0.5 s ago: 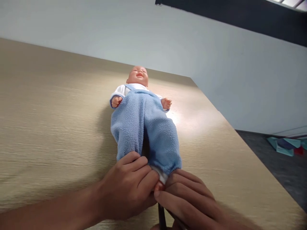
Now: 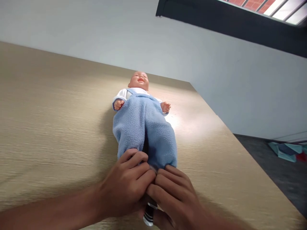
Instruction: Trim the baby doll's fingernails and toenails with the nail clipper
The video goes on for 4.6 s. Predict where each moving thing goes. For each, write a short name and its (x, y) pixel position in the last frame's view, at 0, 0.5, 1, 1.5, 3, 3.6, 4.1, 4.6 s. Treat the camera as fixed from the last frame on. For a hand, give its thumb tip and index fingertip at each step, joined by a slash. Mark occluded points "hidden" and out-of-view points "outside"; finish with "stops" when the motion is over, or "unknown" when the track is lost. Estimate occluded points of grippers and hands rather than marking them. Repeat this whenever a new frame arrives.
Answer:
metal nail clipper: (149, 214) (141, 204) (179, 152) (199, 151) (134, 104) (136, 100) (133, 111) (130, 116)
baby doll in blue overalls: (143, 121) (146, 120) (154, 142) (154, 142) (129, 125) (132, 126) (129, 128) (129, 130)
left hand: (158, 185)/(150, 184) (156, 189)/(153, 182) (133, 144)/(138, 126) (125, 152)/(128, 139) (127, 113)/(121, 120) (128, 114)/(124, 118) stops
right hand: (143, 199)/(150, 200) (148, 192)/(149, 197) (171, 159)/(167, 150) (193, 163)/(185, 148) (127, 110)/(131, 107) (132, 106)/(134, 100) (131, 113)/(129, 107) (131, 118)/(119, 116)

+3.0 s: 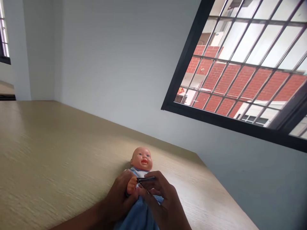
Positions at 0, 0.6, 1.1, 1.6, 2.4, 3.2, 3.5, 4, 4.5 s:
metal nail clipper: (145, 181) (147, 179) (144, 190) (142, 196) (145, 186) (144, 198) (144, 193) (139, 201) (140, 206)
baby doll in blue overalls: (139, 203) (140, 205) (138, 207) (137, 210) (139, 209) (138, 210) (138, 211) (136, 212) (135, 211)
right hand: (140, 187)/(142, 182) (144, 185)/(145, 177) (143, 191)/(141, 184) (142, 197)/(134, 194) (143, 193)/(145, 185) (144, 201)/(144, 190) (143, 198)/(144, 191) (140, 205)/(136, 202) (142, 208)/(137, 196)

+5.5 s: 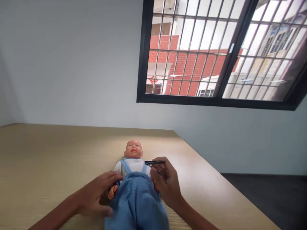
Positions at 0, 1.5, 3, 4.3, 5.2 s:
metal nail clipper: (154, 164) (167, 187) (157, 193) (163, 189) (162, 188)
baby doll in blue overalls: (135, 194) (143, 189) (143, 191) (143, 193) (142, 195)
left hand: (114, 213)/(123, 179) (164, 176)/(164, 183) (163, 178)/(162, 184) (163, 182)/(163, 187) (160, 184)/(162, 188)
right hand: (152, 166)/(153, 166) (165, 189)/(165, 187) (157, 186)/(162, 197) (161, 186)/(164, 188) (160, 187)/(162, 187)

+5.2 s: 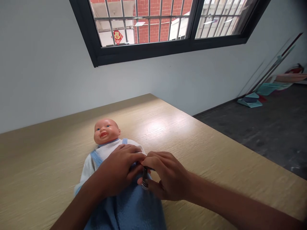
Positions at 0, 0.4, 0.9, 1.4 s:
metal nail clipper: (145, 178) (144, 177) (154, 198) (149, 215)
left hand: (144, 165)/(147, 168) (143, 166)/(146, 169) (141, 162)/(138, 147) (114, 160)/(119, 162)
right hand: (141, 179)/(145, 174) (142, 174)/(145, 178) (152, 207)/(151, 189) (148, 228)/(146, 205)

